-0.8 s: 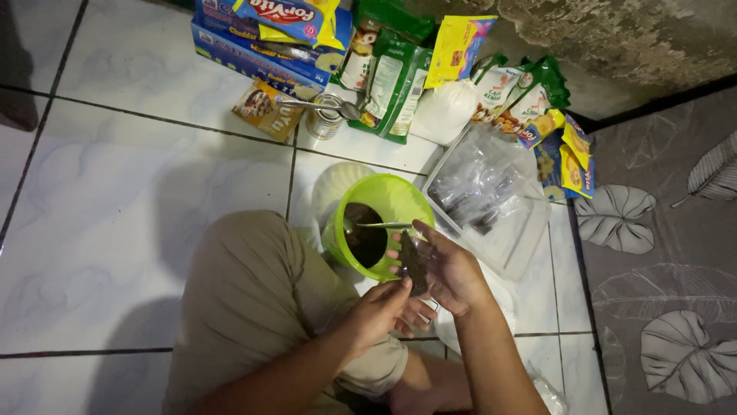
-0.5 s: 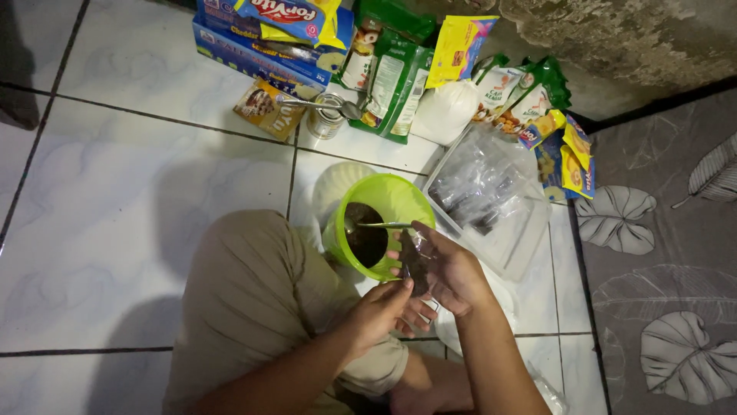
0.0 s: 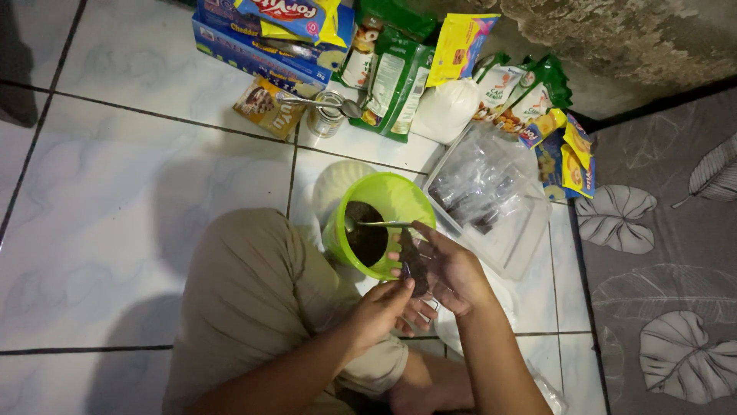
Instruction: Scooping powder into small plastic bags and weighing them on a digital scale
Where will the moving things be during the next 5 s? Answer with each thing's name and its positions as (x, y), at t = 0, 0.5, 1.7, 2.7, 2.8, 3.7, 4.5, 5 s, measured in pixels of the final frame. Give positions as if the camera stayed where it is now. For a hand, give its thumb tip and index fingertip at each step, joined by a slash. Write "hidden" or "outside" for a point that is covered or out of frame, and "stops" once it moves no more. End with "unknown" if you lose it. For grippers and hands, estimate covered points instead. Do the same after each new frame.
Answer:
small clear plastic bag of dark powder: (413, 263) (413, 263) (432, 308) (441, 260) (441, 261) (442, 262) (443, 264) (503, 234)
left hand: (411, 279)/(430, 298) (412, 280)/(431, 300) (421, 296)/(425, 291) (447, 390)/(448, 366) (455, 391)/(452, 365) (452, 393)/(455, 366) (430, 396)/(432, 376) (142, 249)/(141, 244)
right hand: (427, 231)/(409, 225) (430, 231)/(410, 225) (452, 317)/(455, 282) (474, 263)/(470, 258) (478, 263)/(474, 259) (476, 269)/(475, 266) (466, 273)/(462, 268) (524, 247)/(519, 243)

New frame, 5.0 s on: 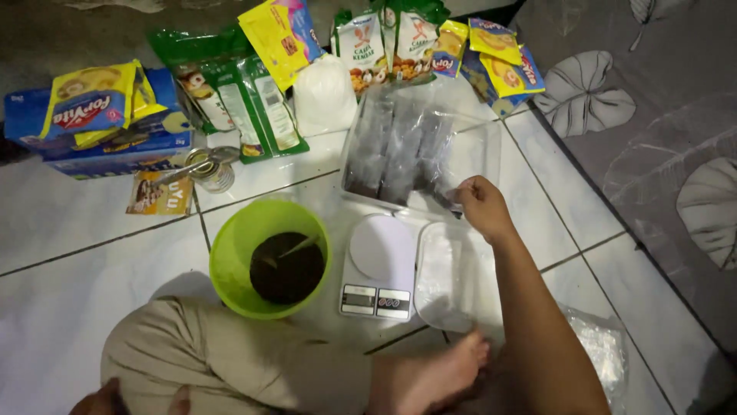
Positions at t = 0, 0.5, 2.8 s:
small clear plastic bag of dark powder: (435, 191) (428, 175) (423, 189)
left hand: (119, 370)/(123, 364) (113, 331)/(113, 327) (174, 386)/(135, 372)
right hand: (464, 193)/(459, 191) (445, 169)/(439, 169) (464, 290)/(459, 293)

